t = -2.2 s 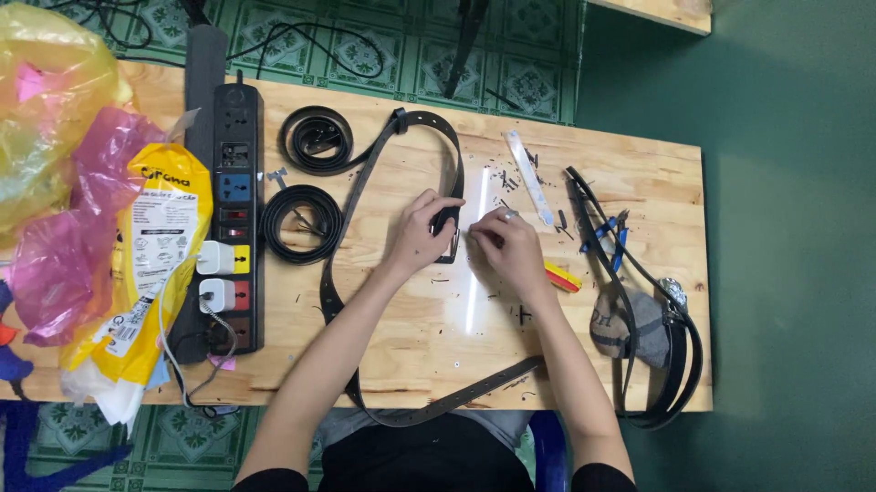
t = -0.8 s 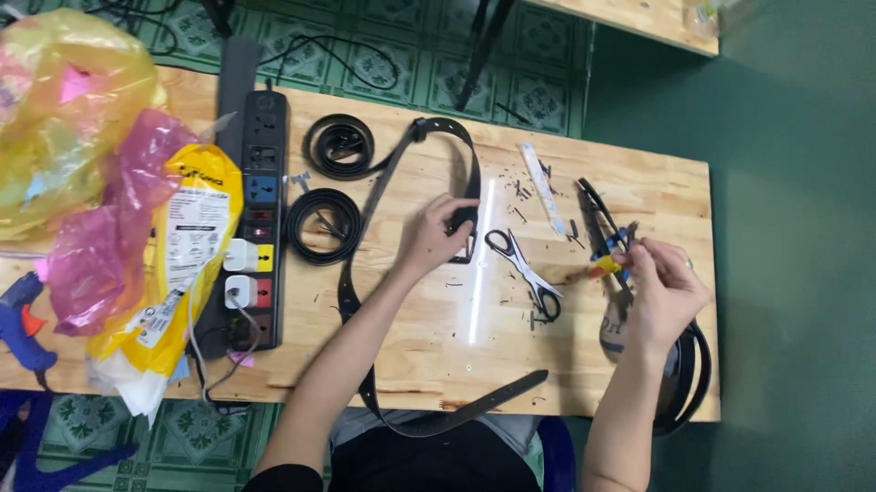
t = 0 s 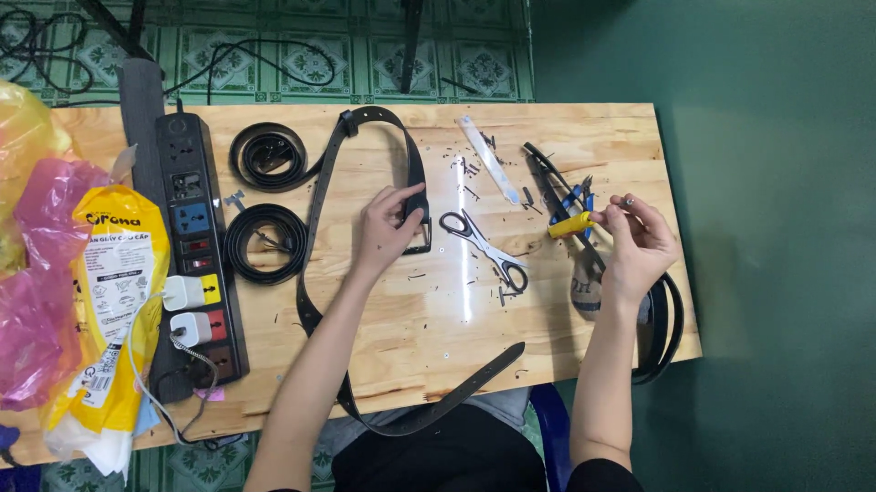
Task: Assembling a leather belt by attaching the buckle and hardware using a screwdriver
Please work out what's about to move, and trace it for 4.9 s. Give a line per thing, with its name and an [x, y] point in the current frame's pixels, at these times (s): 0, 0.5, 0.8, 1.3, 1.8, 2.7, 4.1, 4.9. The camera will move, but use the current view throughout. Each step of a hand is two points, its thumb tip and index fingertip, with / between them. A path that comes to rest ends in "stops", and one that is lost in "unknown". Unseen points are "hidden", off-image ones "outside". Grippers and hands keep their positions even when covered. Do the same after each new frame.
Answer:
yellow and red screwdriver: [575, 224] [562, 216] [534, 213] [483, 224] [482, 226] [482, 243] [484, 251] [480, 258]
left hand: [417, 213]/[421, 185] [421, 213]/[414, 180] [433, 222]/[420, 187] [445, 232]/[436, 196] [440, 226]/[434, 196] [421, 208]/[410, 183] [425, 212]/[423, 186] [424, 209]/[430, 194]
right hand: [610, 208]/[626, 198] [569, 199]/[569, 193] [518, 209]/[525, 197] [468, 222]/[470, 208] [469, 221]/[469, 209] [481, 254]/[466, 229] [482, 256]/[461, 232] [475, 244]/[466, 233]

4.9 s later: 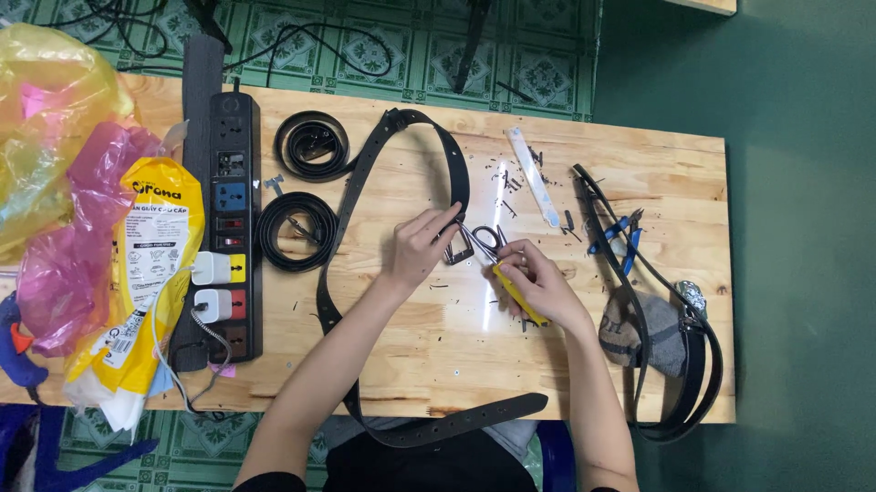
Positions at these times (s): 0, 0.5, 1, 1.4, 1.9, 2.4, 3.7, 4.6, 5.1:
yellow and red screwdriver: [506, 282] [512, 259] [514, 246] [510, 242] [512, 242] [512, 239] [506, 239] [515, 248] [517, 235]
left hand: [457, 222]/[465, 208] [443, 219]/[454, 209] [441, 220]/[448, 203] [441, 218]/[447, 201] [438, 219]/[444, 202] [438, 218]/[445, 203] [432, 213]/[443, 199] [442, 218]/[451, 213] [436, 216]/[449, 211]
right hand: [504, 267]/[496, 254] [543, 270]/[517, 231] [530, 251]/[544, 252] [531, 253]/[547, 246] [539, 258]/[553, 240] [536, 249]/[548, 244] [534, 249]/[552, 242] [550, 250]/[550, 253] [561, 245]/[556, 230]

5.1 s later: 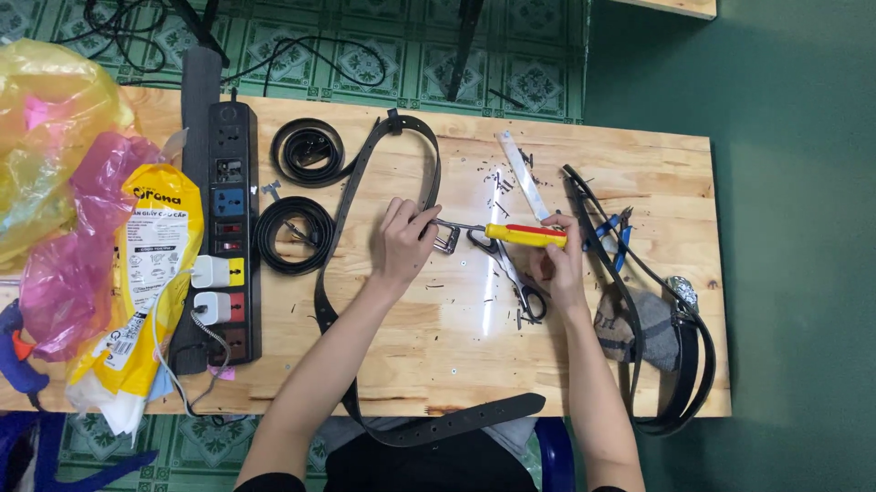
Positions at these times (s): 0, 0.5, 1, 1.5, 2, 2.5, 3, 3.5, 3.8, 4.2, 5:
right hand: [550, 241]/[545, 227] [544, 237]/[553, 211] [553, 234]/[563, 216] [547, 236]/[550, 223] [548, 230]/[543, 221] [538, 240]/[552, 212] [548, 228]/[546, 207] [547, 236]/[552, 204] [546, 236]/[549, 205] [540, 236]/[545, 208] [546, 227]/[541, 211]

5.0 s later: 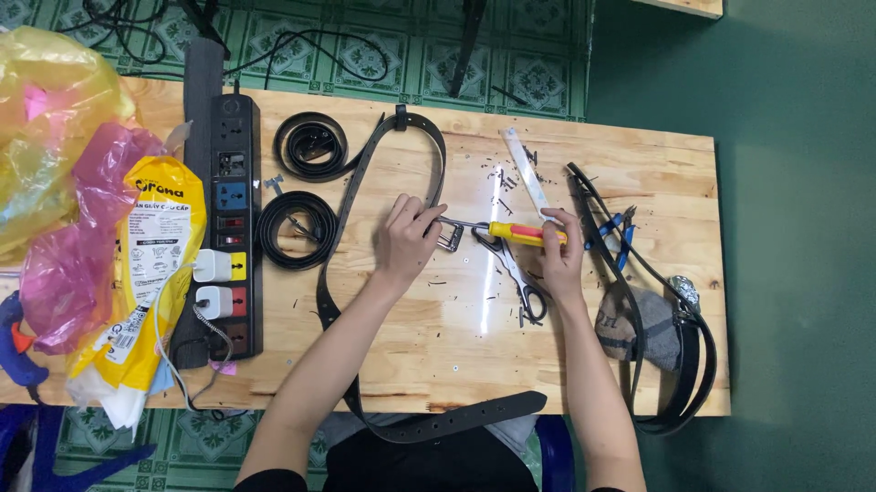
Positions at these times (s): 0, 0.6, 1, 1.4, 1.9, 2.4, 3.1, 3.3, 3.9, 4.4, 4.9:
right hand: [551, 224]/[546, 208] [543, 233]/[546, 203] [549, 231]/[551, 204] [548, 229]/[544, 209] [542, 233]/[544, 209] [550, 233]/[557, 202] [544, 231]/[552, 203] [549, 228]/[559, 201] [548, 230]/[550, 201] [542, 233]/[546, 217] [544, 232]/[547, 240]

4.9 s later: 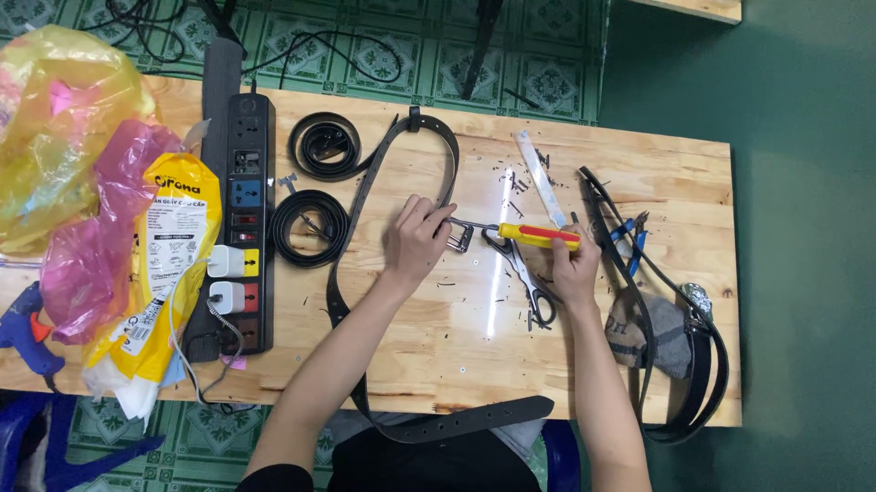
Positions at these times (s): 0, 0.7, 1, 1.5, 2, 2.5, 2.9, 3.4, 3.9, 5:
yellow and red screwdriver: [519, 232] [519, 231] [519, 230] [519, 232] [518, 233] [519, 233] [518, 233] [518, 233] [522, 236] [593, 213]
right hand: [555, 236]/[558, 245] [566, 235]/[557, 230] [561, 232]/[551, 243] [563, 236]/[558, 228] [567, 235]/[559, 235] [563, 238]/[558, 232] [560, 235]/[556, 241] [559, 239]/[557, 240] [560, 232]/[555, 260] [576, 225]/[593, 219]

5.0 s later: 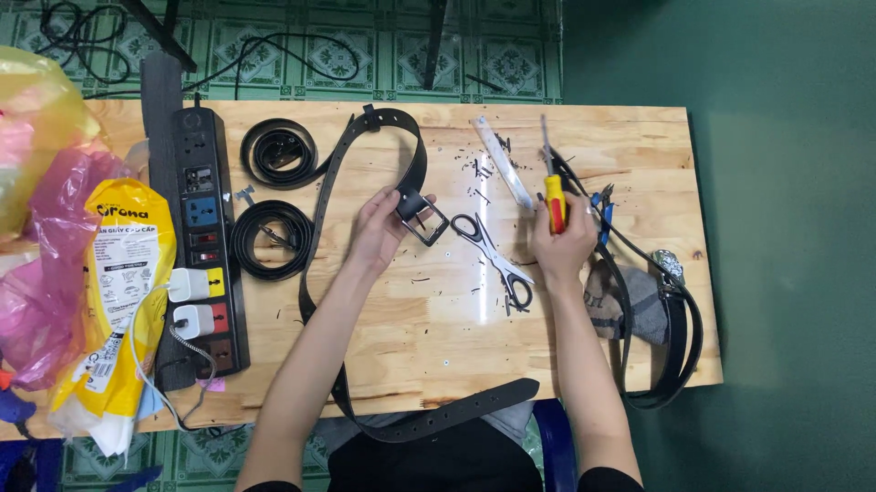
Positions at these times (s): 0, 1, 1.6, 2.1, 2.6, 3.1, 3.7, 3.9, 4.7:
black leather belt with metal buckle: [318, 223] [315, 231] stops
yellow and red screwdriver: [554, 191] [540, 196] [539, 205] stops
left hand: [399, 192]/[405, 190] [403, 200]/[410, 196] [407, 203]/[408, 204] [404, 205]/[408, 203] [403, 201]/[411, 193] [416, 219]/[422, 184] [434, 243]/[418, 181] [435, 247]/[422, 178] [432, 235]/[422, 189]
right hand: [540, 205]/[555, 198] [533, 214]/[549, 192] outside outside [292, 379]/[303, 375] [412, 252]/[442, 216] [422, 246]/[440, 220] [430, 247]/[444, 224] [442, 239]/[446, 223]

